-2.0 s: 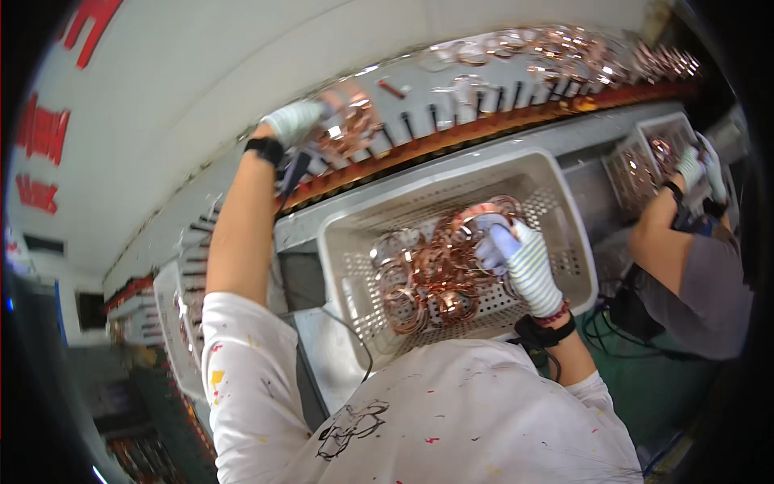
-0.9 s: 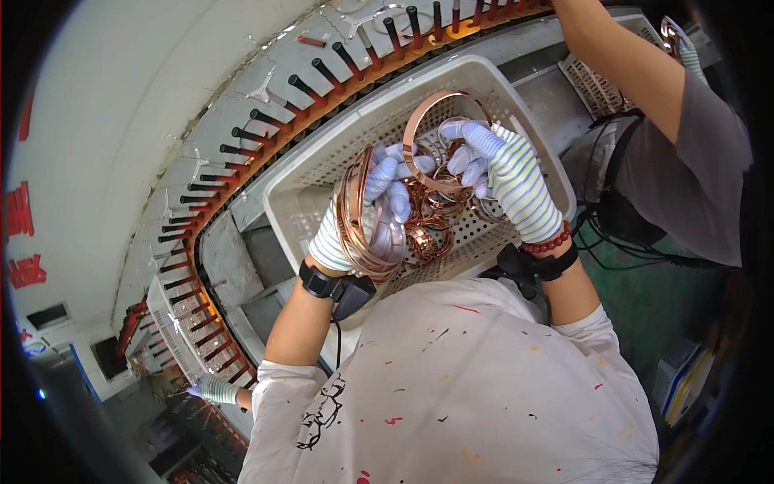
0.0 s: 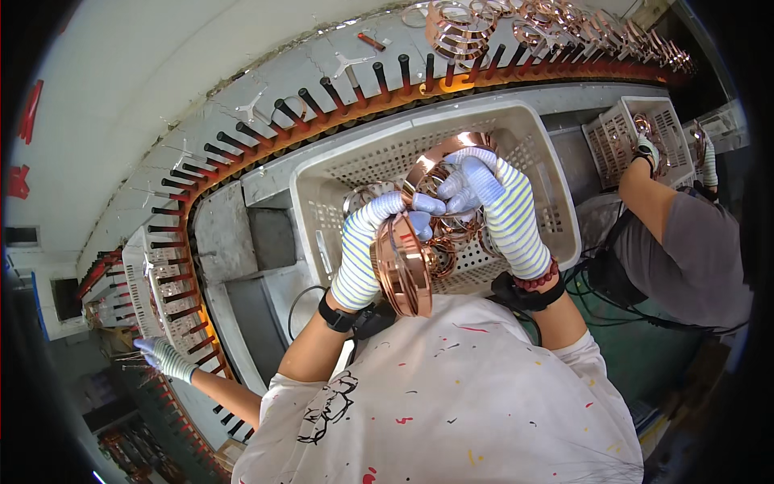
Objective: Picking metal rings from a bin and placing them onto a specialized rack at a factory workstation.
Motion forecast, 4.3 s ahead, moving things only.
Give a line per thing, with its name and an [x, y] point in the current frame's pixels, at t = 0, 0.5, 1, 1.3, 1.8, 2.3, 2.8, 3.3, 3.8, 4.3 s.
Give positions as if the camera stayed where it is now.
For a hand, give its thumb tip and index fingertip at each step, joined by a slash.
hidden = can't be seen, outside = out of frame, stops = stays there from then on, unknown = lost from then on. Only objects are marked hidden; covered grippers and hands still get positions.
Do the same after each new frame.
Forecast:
bunch of copper rings: [403, 266] [435, 258] [415, 248] [431, 241] [431, 241] [431, 241] [431, 241] hidden hidden hidden
single copper ring: [447, 169] [455, 172] [479, 148] [499, 139] [546, 112] [528, 121] [531, 109] [551, 98] [542, 137] [569, 154]
bunch of copper rings: [460, 34] [460, 34] [460, 34] [328, 80] [273, 79] [413, 25] [364, 54] [430, 209] [428, 220] [428, 220]
bunch of copper rings: hidden hidden hidden hidden [546, 33] [546, 33] [546, 33] [546, 33] [343, 65] [342, 95]
left hand: [397, 206]/[416, 194] [414, 210]/[426, 198] [415, 226]/[408, 193] [276, 79]/[293, 94] [225, 94]/[220, 81] [398, 8]/[403, 18] [339, 35]/[333, 28] [413, 198]/[416, 186] [339, 36]/[342, 47] [314, 70]/[320, 41]
right hand: [472, 163]/[450, 159] [473, 168]/[455, 165] [497, 154]/[485, 157] [520, 145]/[509, 149] [557, 120]/[551, 126] [542, 121]/[537, 134] [547, 112]/[546, 122] [571, 103]/[563, 106] [546, 122]/[537, 122] [569, 126]/[558, 114]

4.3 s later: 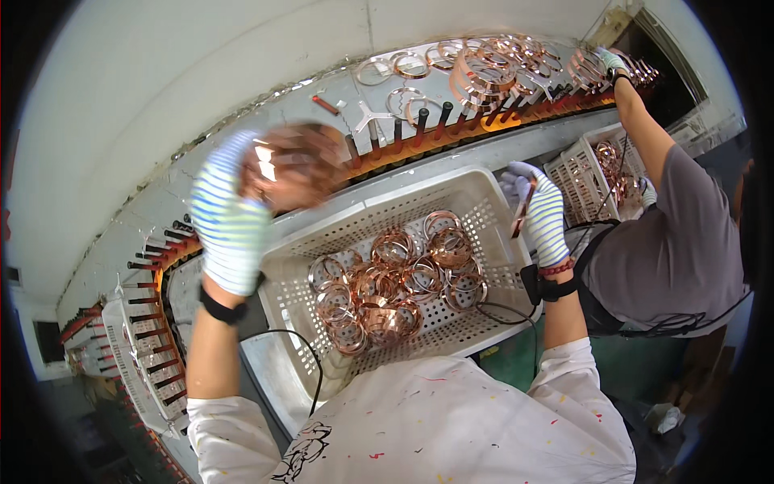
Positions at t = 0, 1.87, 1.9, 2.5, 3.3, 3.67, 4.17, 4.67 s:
bunch of copper rings: [294, 166] [338, 269] [349, 264] hidden hidden hidden hidden hidden
bunch of copper rings: hidden hidden hidden [431, 90] [313, 107] [378, 27] [400, 62] [374, 55]
left hand: [250, 168]/[253, 136] [330, 263]/[319, 264] [327, 267]/[317, 267] [350, 268]/[352, 259] [304, 93]/[298, 98] [450, 40]/[452, 44] [395, 43]/[398, 51] [368, 38]/[349, 33]
right hand: [523, 179]/[511, 167] [360, 260]/[372, 260] [358, 261]/[370, 261] [409, 251]/[399, 251] [500, 293]/[492, 269] [500, 295]/[494, 270] [494, 293]/[488, 267] [479, 300]/[473, 275]

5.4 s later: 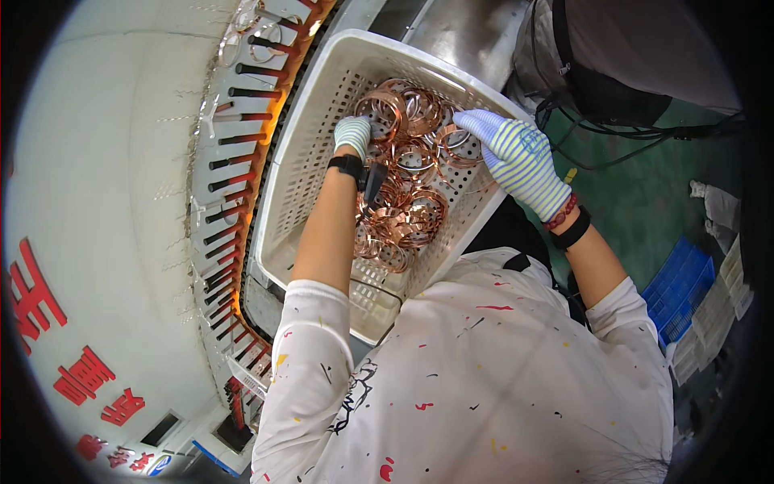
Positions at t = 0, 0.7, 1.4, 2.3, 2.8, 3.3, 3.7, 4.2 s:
bunch of copper rings: [381, 117] [438, 92] [438, 92] [438, 92] [438, 92] [438, 92] hidden hidden
single copper ring: hidden [462, 145] [403, 185] [336, 202] [340, 189] [338, 183] [348, 149] hidden
bunch of copper rings: hidden hidden outside outside outside outside [377, 48] [394, 138]
left hand: [364, 118]/[366, 122] [462, 210]/[471, 179] [404, 189]/[411, 185] [349, 217]/[349, 212] [344, 199]/[350, 196] [348, 201]/[354, 193] [359, 163]/[372, 149] [348, 144]/[370, 126]
right hand: [493, 139]/[462, 119] [492, 125]/[477, 98] outside outside outside outside [388, 22]/[373, 31] [396, 100]/[413, 97]

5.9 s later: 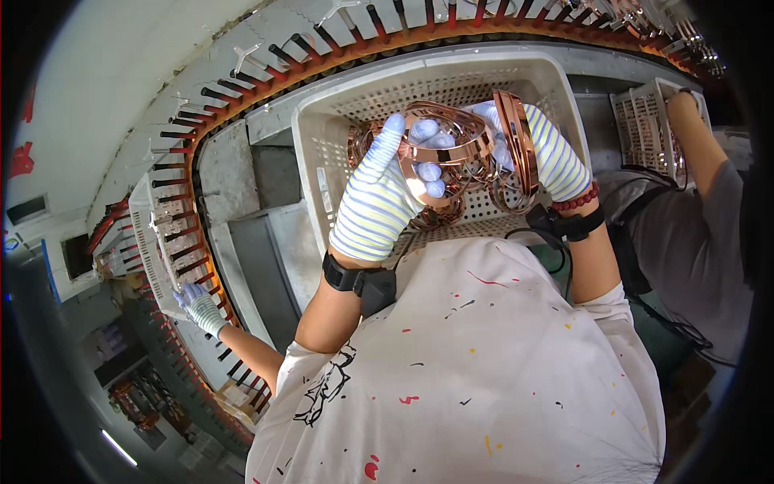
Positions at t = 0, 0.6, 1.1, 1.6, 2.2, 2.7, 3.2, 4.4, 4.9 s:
bunch of copper rings: [514, 145] outside outside [622, 31] outside [644, 20] outside [499, 183] [499, 169]
bunch of copper rings: [443, 151] [319, 174] [327, 179] [380, 157] [381, 151] [386, 159] [379, 165] [423, 148] [423, 148]
left hand: [391, 120]/[427, 129] [281, 181]/[298, 163] [285, 183]/[303, 176] [320, 149]/[351, 154] [329, 140]/[353, 142] [339, 144]/[360, 149] [333, 153]/[354, 154] [494, 141]/[508, 172] [502, 158]/[512, 175]
right hand: [500, 119]/[479, 121] outside outside [630, 32]/[620, 30] outside [654, 15]/[644, 14] outside [496, 152]/[485, 144] [518, 134]/[513, 137]

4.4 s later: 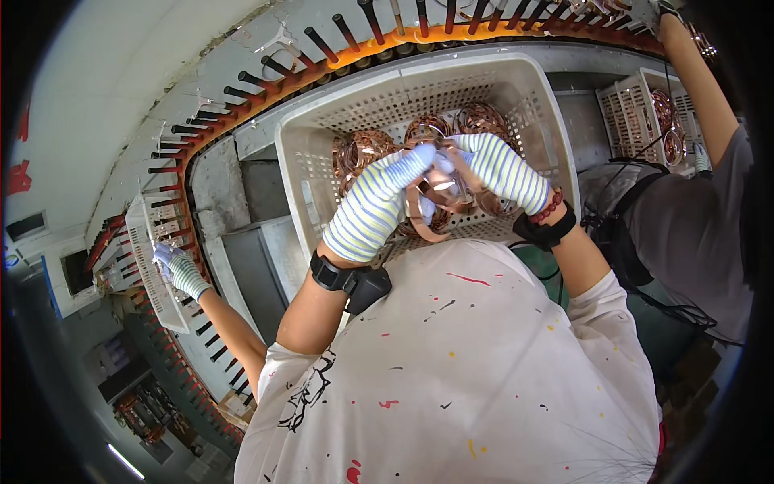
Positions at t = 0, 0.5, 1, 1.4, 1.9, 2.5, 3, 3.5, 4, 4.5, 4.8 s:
bunch of copper rings: [447, 184] [444, 171] [431, 169] [430, 172] [432, 168] [463, 143] hidden hidden hidden hidden hidden
single copper ring: hidden hidden hidden hidden hidden [379, 158] [380, 132] [424, 109] outside hidden hidden
bunch of copper rings: hidden hidden hidden hidden hidden [329, 30] [329, 30] [329, 30] [193, 96] [222, 153] [329, 197]
bunch of copper rings: hidden hidden hidden hidden hidden hidden hidden outside outside [335, 6] outside
left hand: [425, 146]/[447, 174] [435, 161]/[452, 176] [421, 154]/[439, 171] [401, 133]/[444, 165] [397, 141]/[433, 164] [374, 135]/[403, 139] [353, 119]/[383, 106] [188, 83]/[218, 90] [193, 109]/[197, 109] [229, 118]/[247, 101] [307, 179]/[320, 158]
right hand: [449, 154]/[440, 147] [466, 134]/[466, 137] [453, 136]/[458, 148] [455, 135]/[459, 145] [458, 134]/[462, 139] [480, 121]/[485, 120] [424, 123]/[407, 147] [455, 109]/[432, 120] outside outside outside

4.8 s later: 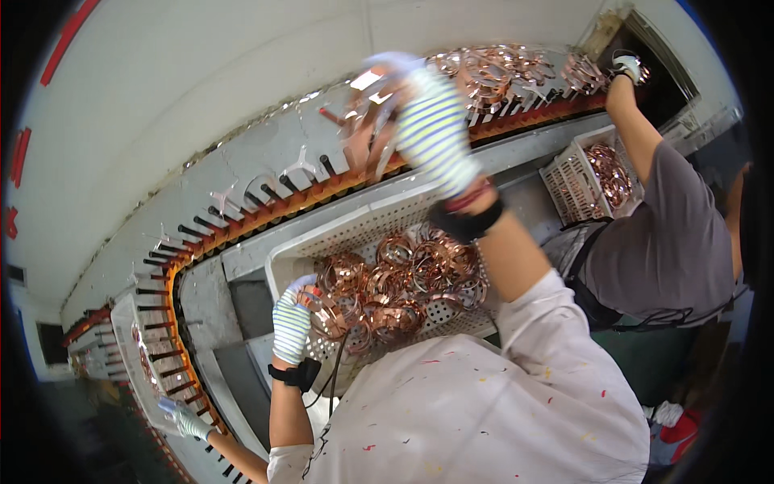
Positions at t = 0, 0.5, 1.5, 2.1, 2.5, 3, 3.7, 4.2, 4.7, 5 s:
bunch of copper rings: [329, 312] [317, 249] [360, 285] [406, 299] [414, 298] [389, 300] [384, 307] [386, 301] [352, 307] [362, 261]
bunch of copper rings: [369, 121] [446, 91] hidden hidden hidden hidden hidden hidden hidden hidden
single copper ring: hidden hidden hidden [226, 132] [251, 24] [261, 119] stops
bunch of copper rings: hidden hidden hidden hidden hidden [291, 128] [302, 125] [461, 88] [422, 101] [407, 249]
left hand: [304, 296]/[314, 278] [295, 236]/[297, 218] [321, 272]/[326, 249] [347, 296]/[345, 277] [354, 292]/[355, 272] [353, 287]/[354, 266] [366, 294]/[367, 283] [366, 293]/[366, 283] [341, 291]/[341, 280] [350, 260]/[358, 254]
right hand: [390, 85]/[374, 65] [446, 79]/[453, 93] [283, 229]/[281, 222] [194, 187]/[200, 177] [209, 85]/[208, 71] [240, 69]/[252, 51] [322, 103]/[330, 98] [468, 76]/[477, 77] [432, 92]/[438, 82] [419, 227]/[418, 208]

